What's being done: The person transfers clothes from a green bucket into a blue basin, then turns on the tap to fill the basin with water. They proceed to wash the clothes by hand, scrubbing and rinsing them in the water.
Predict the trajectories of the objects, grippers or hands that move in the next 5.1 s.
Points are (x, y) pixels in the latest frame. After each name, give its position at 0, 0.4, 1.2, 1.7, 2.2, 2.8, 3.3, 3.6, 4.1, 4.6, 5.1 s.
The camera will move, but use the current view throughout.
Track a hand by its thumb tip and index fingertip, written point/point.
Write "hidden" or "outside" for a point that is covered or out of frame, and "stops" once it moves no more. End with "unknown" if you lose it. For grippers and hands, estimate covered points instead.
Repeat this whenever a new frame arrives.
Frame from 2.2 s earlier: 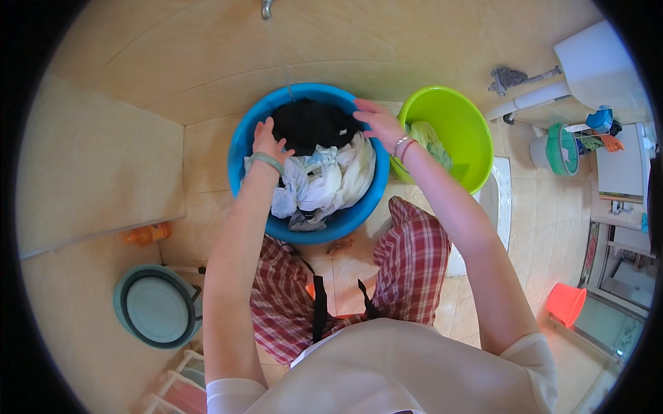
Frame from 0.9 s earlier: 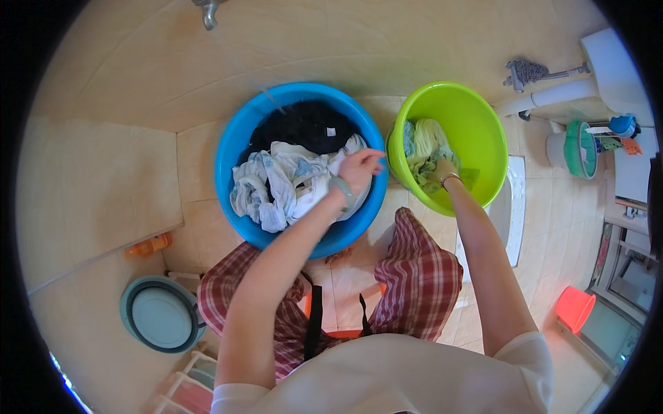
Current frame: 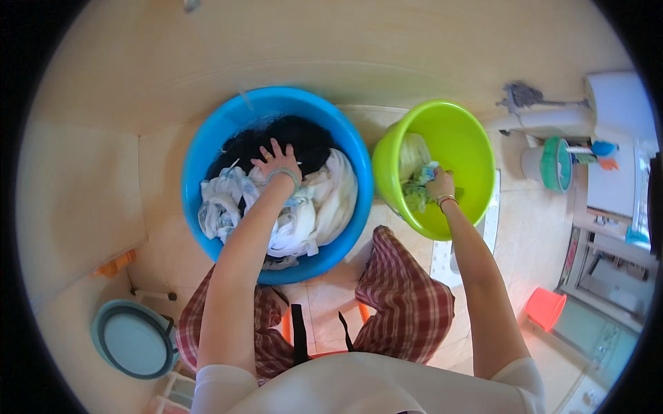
green plastic bucket: (436, 169) (436, 169) (436, 169) (436, 169) (443, 171) (451, 207) (429, 329) (429, 329) (429, 329) (429, 329) (475, 183)
black garment: (282, 143) (297, 132) stops
pale blue-white patterned garment: (422, 186) (454, 173) (248, 148) (215, 156) stops
cream and light blue garment: (413, 154) (413, 154) (413, 154) (413, 154) (413, 153) (504, 178) (437, 159) (328, 160) (292, 175) stops
white and brown clothing: hidden hidden (425, 196) (425, 196) (425, 196) (425, 196) (425, 196) (425, 196) (425, 196) (425, 196) (407, 173)
left hand: (296, 167)/(286, 143) (442, 193)/(442, 149) (218, 172)/(225, 143) (395, 168)/(407, 161) (398, 182)/(405, 178) (435, 193)/(422, 129) (378, 179)/(383, 138) (267, 202)/(258, 166) (275, 186)/(271, 150) (403, 178)/(403, 156) (396, 191)/(402, 170)
right hand: (428, 180)/(434, 172) (489, 168)/(488, 168) (301, 193)/(285, 180) (419, 159)/(418, 166) (405, 161)/(416, 162) (589, 215)/(585, 194) (561, 257)/(579, 208) (396, 201)/(413, 178) (356, 159)/(344, 154) (429, 147)/(422, 146) (386, 172)/(395, 151)

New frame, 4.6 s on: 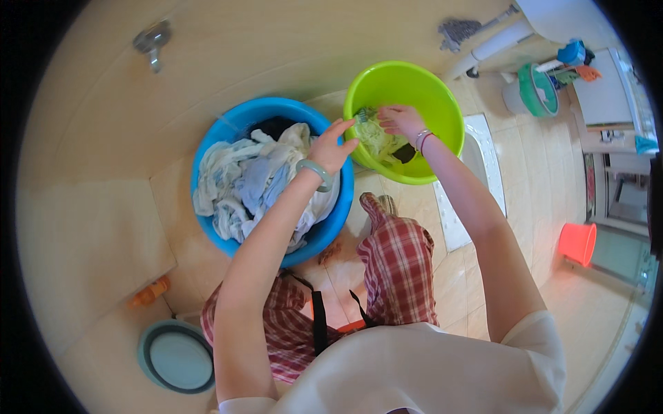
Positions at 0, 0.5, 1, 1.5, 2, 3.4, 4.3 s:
green plastic bucket: (404, 122) (393, 126) (395, 124) (394, 127) (392, 132) (394, 124) (397, 128)
white and brown clothing: (390, 146) (383, 141) (404, 127) (398, 147) (251, 171) (246, 149) (246, 149)
white shirt with blue striped trim: (365, 117) (365, 117) (365, 117) hidden hidden (366, 137) (405, 113)
left hand: (355, 141)/(352, 124) (358, 154)/(359, 136) (359, 153)/(360, 121) (341, 133)/(321, 101) (227, 174)/(222, 162) (366, 143)/(377, 136) (375, 133)/(367, 107)
right hand: (380, 110)/(377, 111) (364, 146)/(367, 125) (424, 111)/(422, 101) (486, 74)/(463, 68) (271, 155)/(265, 139) (368, 144)/(370, 123) (416, 115)/(421, 101)

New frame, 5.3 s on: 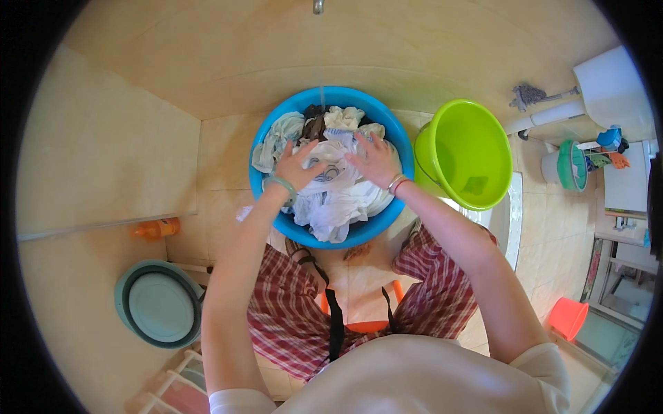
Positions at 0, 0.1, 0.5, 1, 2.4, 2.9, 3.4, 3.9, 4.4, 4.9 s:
green plastic bucket: (465, 155) (465, 155) (465, 155) (465, 155) (465, 155) (465, 155) (465, 155) (466, 157) (466, 152) (419, 101)
white and brown clothing: (329, 120) (329, 120) (329, 120) (329, 120) (331, 136) (340, 131) stops
left hand: (325, 167)/(315, 143) (337, 177)/(324, 145) (344, 189)/(333, 153) (334, 164)/(329, 155) (330, 142)/(326, 149) (326, 123)/(327, 118) (341, 108)/(329, 108) (435, 145)/(421, 137) (413, 144)/(413, 139) (316, 133)/(327, 128)
right hand: (349, 161)/(357, 137) (339, 171)/(344, 143) (339, 172)/(342, 148) (341, 144)/(350, 142) (340, 147)/(346, 154) (351, 107)/(345, 111) (375, 94)/(367, 96) (501, 170)/(508, 171) (517, 155)/(519, 155) (481, 38)/(483, 49)

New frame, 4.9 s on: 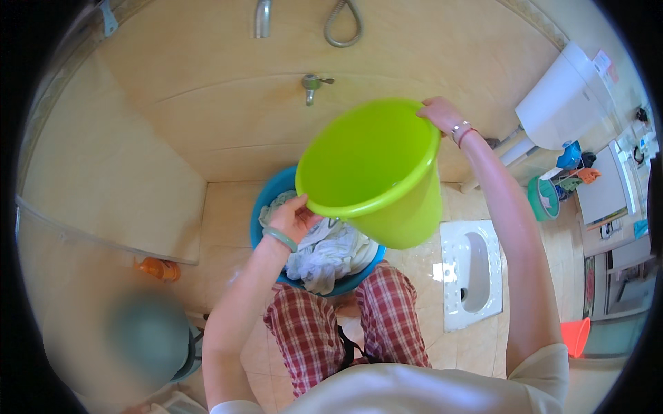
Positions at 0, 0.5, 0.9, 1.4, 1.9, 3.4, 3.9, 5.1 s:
green plastic bucket: (373, 169) (342, 166) (345, 165) (442, 190) (454, 211) (512, 237) (495, 231) (437, 218)
left hand: (303, 195)/(312, 192) (276, 195)/(287, 194) (280, 193)/(289, 191) (380, 215)/(372, 206) (414, 219)/(410, 200) (516, 293)/(524, 292) (508, 268)/(520, 263) (392, 222)/(395, 213)
right hand: (419, 112)/(424, 120) (383, 103)/(389, 110) (393, 106)/(392, 110) (503, 185)/(507, 174) (496, 227)/(509, 216) (520, 284)/(519, 279) (504, 253)/(506, 250) (404, 234)/(410, 213)

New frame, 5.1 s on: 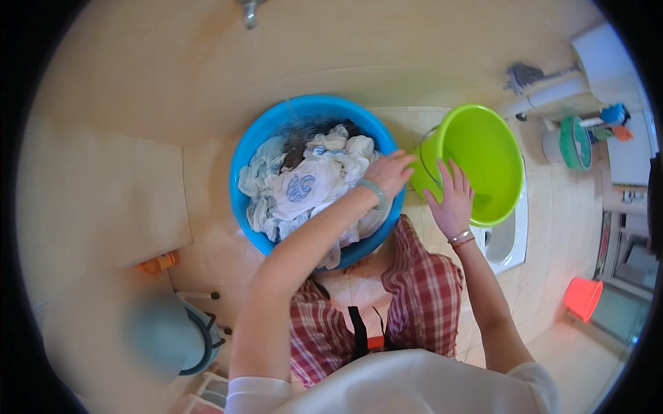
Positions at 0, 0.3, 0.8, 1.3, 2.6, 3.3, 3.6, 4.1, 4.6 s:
black garment: (352, 129) (352, 129) (352, 129) (352, 129) (352, 129) (352, 129) (302, 137) (320, 147) (327, 153)
white shirt with blue striped trim: (308, 185) (313, 183) (309, 146) (314, 139) (314, 169) (312, 188) stops
left hand: (412, 171)/(414, 157) (298, 152)/(299, 139) (287, 140)/(285, 127) (306, 149)/(305, 142) (304, 167)/(300, 164) (307, 197)/(302, 191) (300, 149)/(300, 141) (314, 150)/(312, 148) (320, 156)/(316, 153)
right hand: (429, 189)/(437, 162) (330, 196)/(315, 179) (301, 123)/(299, 119) (313, 154)/(308, 142) (308, 165)/(315, 154) (314, 200)/(317, 185) (304, 144)/(298, 128) (323, 148)/(331, 147) (334, 152)/(338, 154)

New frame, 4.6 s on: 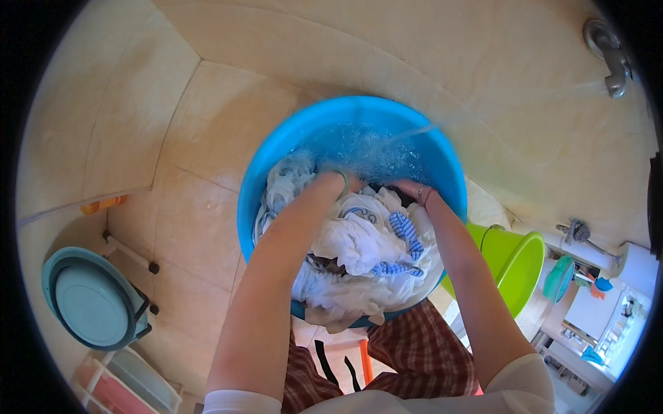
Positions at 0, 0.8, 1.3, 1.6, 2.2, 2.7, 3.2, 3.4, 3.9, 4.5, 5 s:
black garment: (385, 188) (421, 188) stops
white shirt with blue striped trim: (365, 235) (353, 230) (375, 162) (366, 158) (376, 156) (373, 185) (371, 181) (387, 174) (365, 168) (369, 181) (372, 183)
left hand: (368, 180)/(360, 168) (370, 168)/(370, 164) (343, 147)/(343, 133) (367, 174)/(362, 147) (366, 141)/(358, 136) (375, 151)/(384, 147) (369, 167)/(368, 168) (373, 155)/(367, 159) (357, 155)/(343, 148) (367, 137)/(388, 139) (363, 159)/(371, 173)
right hand: (381, 181)/(377, 181) (388, 258)/(394, 230) (436, 179)/(429, 154) (376, 173)/(381, 156) (382, 158)/(385, 148) (342, 221)/(335, 198) (374, 164)/(376, 163) (403, 148)/(409, 144) (377, 168)/(386, 164) (367, 219)/(353, 202) (350, 205)/(356, 198)

